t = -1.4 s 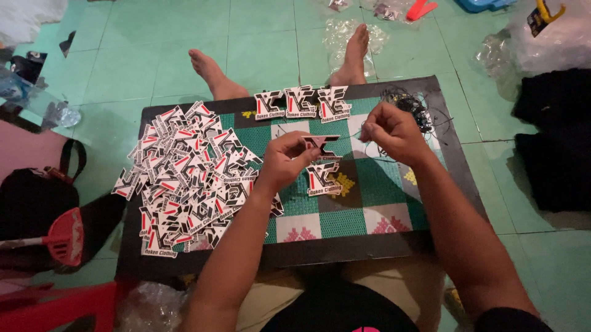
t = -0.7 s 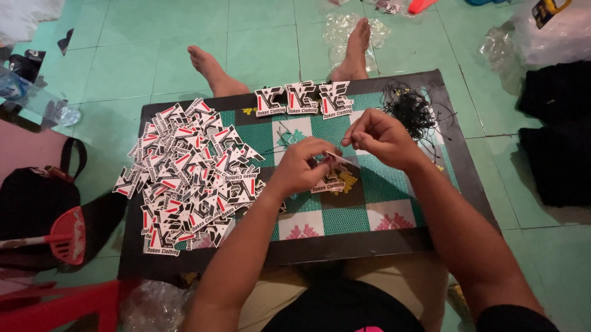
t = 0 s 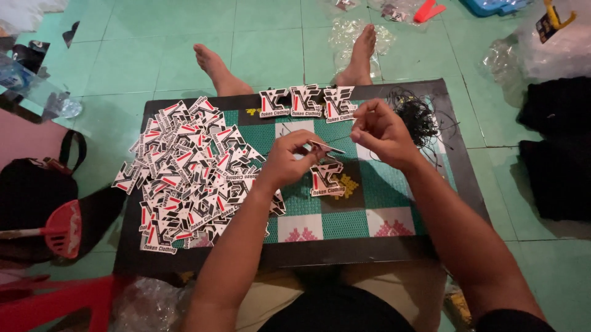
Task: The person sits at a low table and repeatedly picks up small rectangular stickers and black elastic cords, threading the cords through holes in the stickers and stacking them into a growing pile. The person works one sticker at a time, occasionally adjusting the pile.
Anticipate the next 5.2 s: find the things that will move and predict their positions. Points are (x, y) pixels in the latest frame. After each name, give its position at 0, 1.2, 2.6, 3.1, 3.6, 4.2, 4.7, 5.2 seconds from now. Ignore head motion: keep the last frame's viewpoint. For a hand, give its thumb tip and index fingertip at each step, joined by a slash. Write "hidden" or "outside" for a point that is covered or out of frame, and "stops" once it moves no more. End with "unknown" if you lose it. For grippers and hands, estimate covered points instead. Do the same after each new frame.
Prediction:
white, black and red logo sticker: (325, 150) (333, 155) (329, 151) (330, 154) (333, 158) stops
thin black cord: (344, 137) (340, 148) (338, 144) (335, 145) (326, 143) (318, 146) (299, 131) (295, 134)
left hand: (323, 154)/(325, 149) (328, 159)/(324, 158) (329, 153)/(320, 159) (333, 157)/(321, 160) (312, 146)/(326, 136) (313, 138)/(316, 138) (274, 118)/(281, 117) (259, 116)/(266, 113)
right hand: (351, 135)/(352, 114) (340, 150)/(341, 149) (341, 143)/(345, 142) (341, 140)/(345, 139) (336, 142)/(340, 138) (340, 149)/(340, 138) (341, 154)/(337, 139) (341, 156)/(337, 144)

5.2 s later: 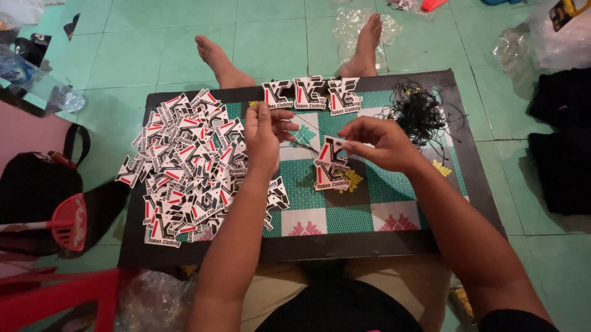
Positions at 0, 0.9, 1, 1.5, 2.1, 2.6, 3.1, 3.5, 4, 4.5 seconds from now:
white, black and red logo sticker: (332, 153) (333, 178) stops
thin black cord: (297, 126) (303, 138) (303, 138) (302, 139) (302, 139) (311, 149) (313, 153) (301, 142) stops
left hand: (261, 107)/(268, 105) (287, 114)/(288, 116) (288, 116)/(289, 116) (291, 119)/(288, 119) (286, 123)/(288, 118) (307, 152)/(313, 147) (311, 153)/(314, 153) (302, 138)/(304, 134) (253, 196)/(253, 162) (255, 206)/(252, 161)
right hand: (345, 148)/(340, 136) (333, 173)/(335, 167) (334, 173)/(336, 168) (336, 170)/(340, 165) (337, 168)/(342, 161) (343, 171)/(337, 153) (343, 169)/(339, 155) (338, 156)/(337, 144) (336, 143)/(335, 135) (348, 122)/(348, 118)

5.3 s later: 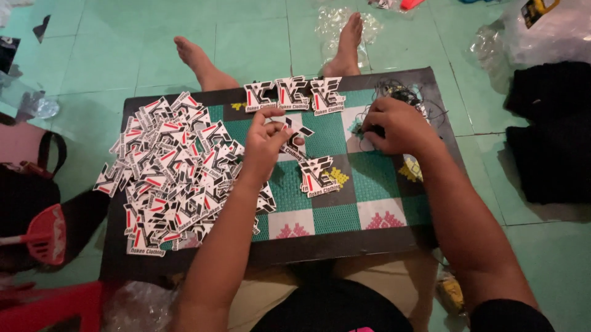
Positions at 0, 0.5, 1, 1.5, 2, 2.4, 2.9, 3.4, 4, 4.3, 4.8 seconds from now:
white, black and red logo sticker: (294, 138) (296, 139) (298, 140) (301, 140) (305, 141) (305, 142) (308, 142) (313, 146) (318, 150) (318, 145) (316, 155)
thin black cord: hidden (359, 129) (374, 111) (389, 99) (481, 77) (402, 103) (374, 113) (329, 139) (321, 141) stops
left hand: (290, 130)/(282, 113) (292, 133)/(286, 117) (295, 133)/(293, 121) (298, 134)/(296, 123) (299, 135)/(296, 127) (302, 137)/(297, 127) (303, 137)/(297, 126) (312, 142)/(305, 134) (316, 149)/(312, 140) (318, 148)/(315, 139) (307, 141)/(314, 136)
right hand: (365, 132)/(367, 128) (357, 133)/(367, 131) (377, 109)/(378, 107) (401, 90)/(403, 75) (474, 81)/(471, 76) (409, 83)/(404, 87) (378, 106)/(379, 103) (330, 140)/(334, 137) stops

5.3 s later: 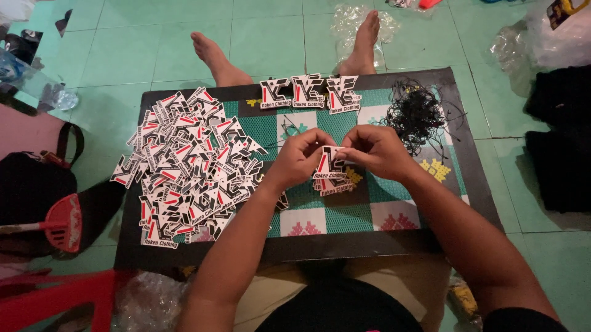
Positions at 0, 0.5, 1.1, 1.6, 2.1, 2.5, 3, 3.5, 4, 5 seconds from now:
white, black and red logo sticker: (330, 162) (332, 158) (336, 170) (339, 189) (338, 184) stops
thin black cord: (325, 145) (308, 126) (299, 133) (303, 139) (303, 137) (299, 136) (299, 136) hidden hidden hidden
left hand: (328, 150)/(333, 147) (282, 114)/(291, 113) (267, 108)/(272, 110) (284, 120)/(284, 120) (282, 117)/(283, 118) (279, 120)/(281, 116) (238, 191)/(238, 169) (206, 190)/(193, 177) (201, 182)/(191, 174) (227, 150)/(225, 137)
right hand: (338, 151)/(343, 149) (344, 152)/(348, 148) (346, 159)/(344, 156) (339, 178)/(338, 173) (340, 173)/(344, 168) (339, 165)/(346, 161) (342, 164)/(347, 161) (341, 168)/(345, 160) (342, 167)/(345, 160) (388, 114)/(395, 112)

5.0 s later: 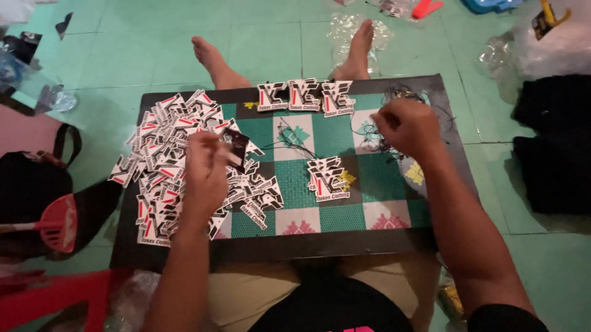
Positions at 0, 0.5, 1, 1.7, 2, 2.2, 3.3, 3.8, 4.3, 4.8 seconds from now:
white, black and red logo sticker: (233, 149) (320, 115) (310, 130) (317, 136) (316, 139) (325, 144) (334, 150) (335, 149) (326, 139) (328, 146)
thin black cord: hidden hidden (358, 134) (359, 126) (368, 116) (358, 116) (345, 142) (340, 139) (350, 131) (339, 137)
left hand: (221, 151)/(219, 139) (324, 129)/(331, 111) (307, 124)/(311, 121) (315, 131)/(313, 139) (315, 134)/(314, 142) (323, 144)/(320, 145) (331, 150)/(329, 152) (332, 152)/(329, 155) (324, 142)/(322, 146) (329, 148)/(326, 149)
right hand: (375, 118)/(382, 116) (383, 129)/(378, 121) (360, 151)/(367, 145) (357, 127)/(364, 123) (374, 112)/(377, 109) (363, 123)/(365, 109) (346, 142)/(346, 144) (341, 140)/(341, 138) (353, 128)/(354, 124) (343, 135)/(344, 134)

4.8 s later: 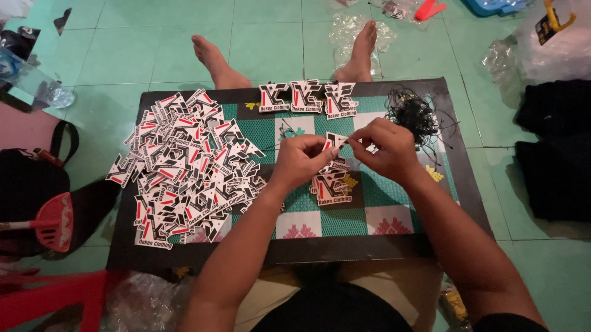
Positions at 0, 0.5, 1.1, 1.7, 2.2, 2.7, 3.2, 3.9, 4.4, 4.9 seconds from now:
white, black and red logo sticker: (334, 149) (335, 153) (331, 159) (332, 162) (333, 182) (334, 190) stops
thin black cord: (346, 140) (342, 143) (329, 142) (303, 130) (303, 140) (302, 143) (295, 142) (295, 142) (295, 142) hidden
white, black and red logo sticker: hidden hidden hidden hidden hidden hidden hidden (229, 189) (246, 181) (333, 153)
left hand: (336, 151)/(333, 152) (334, 147)/(332, 158) (327, 145)/(334, 144) (271, 110)/(281, 114) (288, 117)/(289, 121) (290, 127)/(287, 119) (267, 201)/(267, 183) (233, 188)/(230, 179) (252, 183)/(251, 173) (315, 159)/(308, 152)
right hand: (351, 138)/(352, 138) (345, 140)/(348, 139) (345, 145)/(347, 142) (350, 148)/(346, 140) (341, 175)/(338, 173) (336, 177)/(335, 170) (336, 169)/(337, 166) (338, 167)/(336, 163) (339, 164)/(337, 160) (338, 162)/(346, 163)

